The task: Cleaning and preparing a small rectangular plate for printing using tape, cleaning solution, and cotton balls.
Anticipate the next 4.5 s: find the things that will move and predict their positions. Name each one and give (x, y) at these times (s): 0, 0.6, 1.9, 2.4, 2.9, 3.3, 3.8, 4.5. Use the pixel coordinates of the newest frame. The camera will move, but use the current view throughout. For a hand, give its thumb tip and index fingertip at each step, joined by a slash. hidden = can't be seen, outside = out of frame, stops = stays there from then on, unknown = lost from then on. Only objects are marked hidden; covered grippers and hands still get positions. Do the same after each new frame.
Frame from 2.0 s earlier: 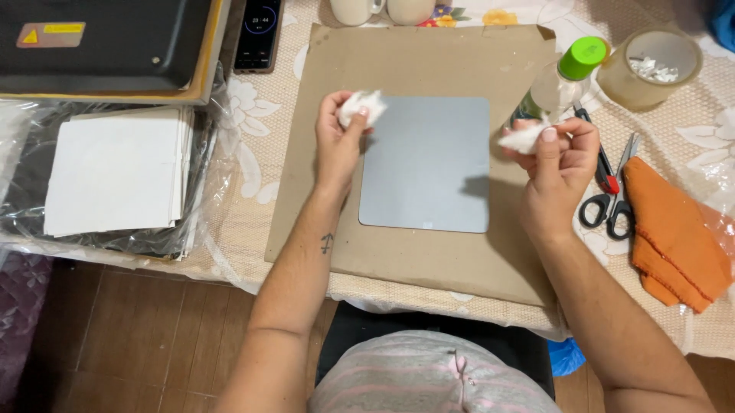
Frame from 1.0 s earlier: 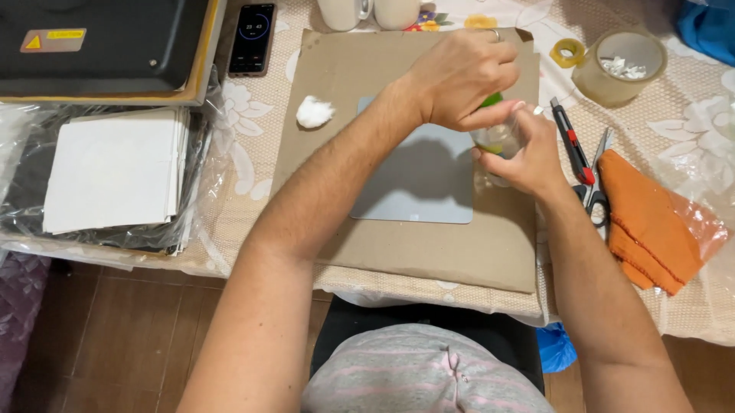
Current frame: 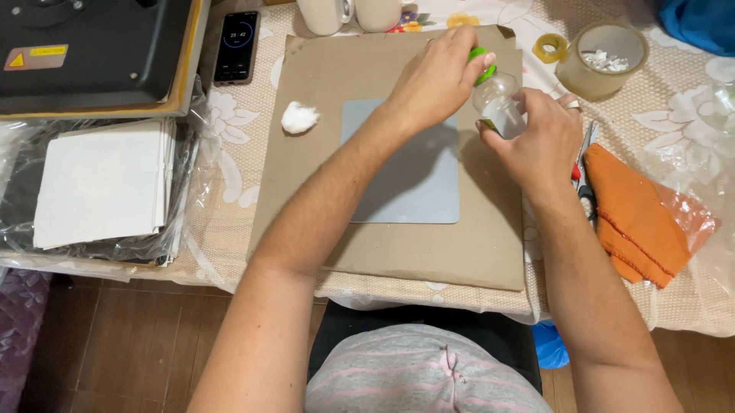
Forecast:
clear plastic bottle with green label: (497, 106) (541, 99) (411, 191) (412, 179) (409, 171) (427, 196) (434, 210) (415, 213)
green bottle cap: (482, 60) (488, 121) stops
small white cotton wad: hidden hidden (467, 194) (515, 219) (511, 210) (508, 203) (505, 195) (485, 180)
left hand: (483, 51)/(467, 55) (500, 139)/(504, 57) (388, 206)/(409, 158) (403, 157)/(431, 150) (423, 157)/(445, 158) (416, 218)/(436, 169) (434, 240)/(442, 181) (425, 247)/(412, 187)
right hand: (483, 126)/(517, 104) (505, 109)/(536, 85) (476, 204)/(483, 191) (483, 205)/(490, 211) (477, 216)/(486, 221) (491, 219)/(491, 206) (518, 186)/(508, 180) (496, 132)/(487, 112)

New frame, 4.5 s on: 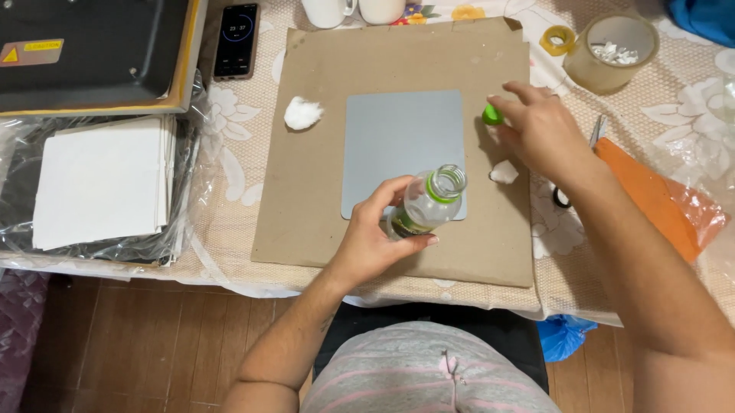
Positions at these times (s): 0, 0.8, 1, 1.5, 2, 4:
clear plastic bottle with green label: (424, 208) (418, 248) (416, 258) (420, 283) (422, 285) hidden
green bottle cap: (493, 114) (486, 193) (484, 200) (500, 239) (504, 263) hidden
left hand: (434, 242)/(420, 181) (397, 268)/(438, 247) (396, 271)/(441, 256) (395, 280)/(454, 287) (399, 299)/(455, 276) unknown
right hand: (502, 126)/(493, 106) (502, 205)/(473, 183) (498, 225)/(474, 186) (508, 264)/(487, 236) (511, 289)/(488, 255) (509, 177)/(502, 165)

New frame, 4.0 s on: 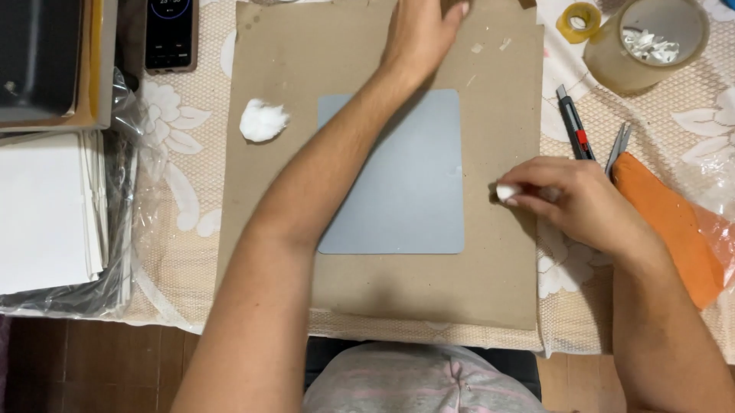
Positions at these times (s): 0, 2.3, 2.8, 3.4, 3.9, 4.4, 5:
clear plastic bottle with green label: hidden hidden hidden (679, 24) (700, 25) outside outside
small white cotton wad: (506, 192) (542, 153) (511, 180) (506, 179) (508, 182) hidden hidden
right hand: (510, 201)/(502, 186) (532, 160)/(538, 138) (500, 190)/(501, 170) (497, 185)/(497, 172) (497, 186)/(498, 172) (505, 190)/(502, 187) (528, 182)/(523, 173)

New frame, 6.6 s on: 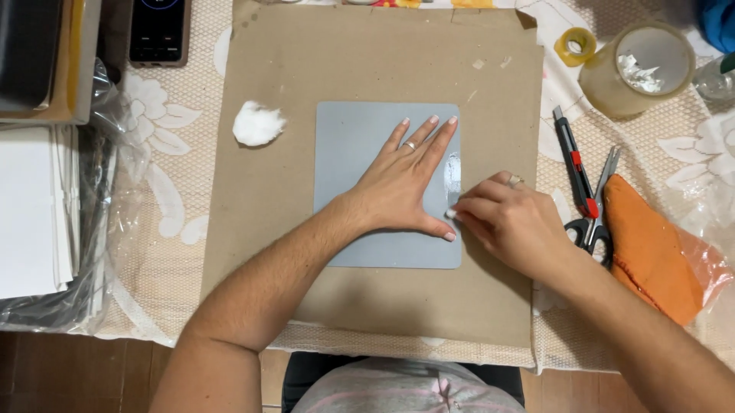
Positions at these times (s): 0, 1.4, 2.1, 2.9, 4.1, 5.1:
small white cotton wad: (452, 213) (413, 270) (405, 268) (323, 144) (316, 188) (480, 185)
left hand: (458, 241)/(453, 123) (357, 257)/(404, 180) (359, 257)/(403, 179) (328, 240)/(289, 116) (326, 243)/(289, 113) (319, 269)/(325, 219)
right hand: (460, 207)/(458, 202) (419, 269)/(407, 270) (415, 263)/(400, 269) (328, 139)/(324, 142) (318, 175)/(322, 175) (481, 187)/(481, 180)

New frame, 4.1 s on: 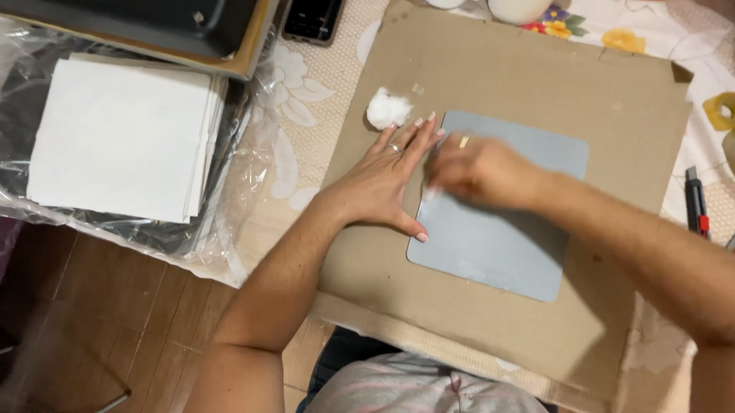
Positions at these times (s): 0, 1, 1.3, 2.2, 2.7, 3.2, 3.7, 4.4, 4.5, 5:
gray rectangular plate: (498, 204) (498, 204) (503, 203) (518, 253) stops
small white cotton wad: (430, 192) (604, 230) (602, 212) (490, 168) (457, 195) (451, 190) (454, 186) (444, 204) (486, 159) (481, 159)
left hand: (429, 247)/(432, 116) (429, 271)/(438, 224) (462, 118)/(453, 111) (440, 241)/(478, 130) (437, 251)/(476, 121) stops
right hand: (436, 180)/(440, 181) (605, 232)/(606, 226) (606, 219)/(609, 211) (494, 174)/(494, 168) (473, 185)/(472, 187) (465, 181)/(466, 187) (466, 179)/(468, 181) (462, 194)/(465, 197) (482, 175)/(484, 178) (481, 171)/(483, 173)

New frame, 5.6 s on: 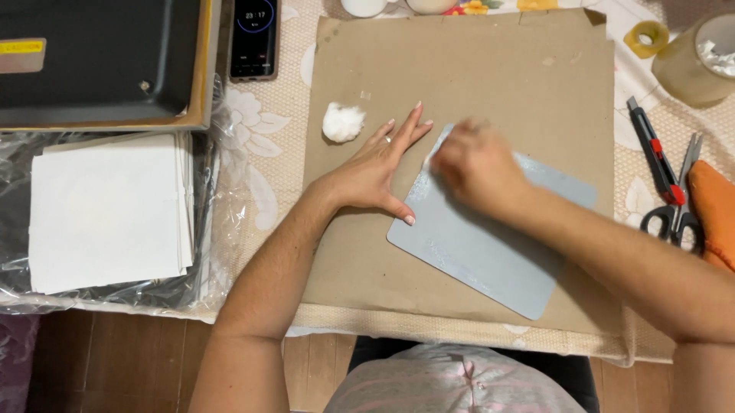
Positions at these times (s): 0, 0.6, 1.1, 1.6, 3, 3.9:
gray rectangular plate: (491, 219) (495, 217) (500, 225) (507, 224) (520, 282) (21, 98)
small white cotton wad: (432, 164) (591, 174) (589, 240) (665, 273) (647, 331) (584, 252)
left hand: (416, 232)/(419, 107) (442, 195)/(429, 131) (462, 201)/(461, 191) (439, 249)/(436, 223) (439, 311)/(441, 280) outside
right hand: (437, 164)/(440, 170) (589, 179)/(591, 178) (594, 245)/(588, 239) (666, 279)/(670, 270) (649, 334)/(653, 327) (583, 255)/(591, 246)

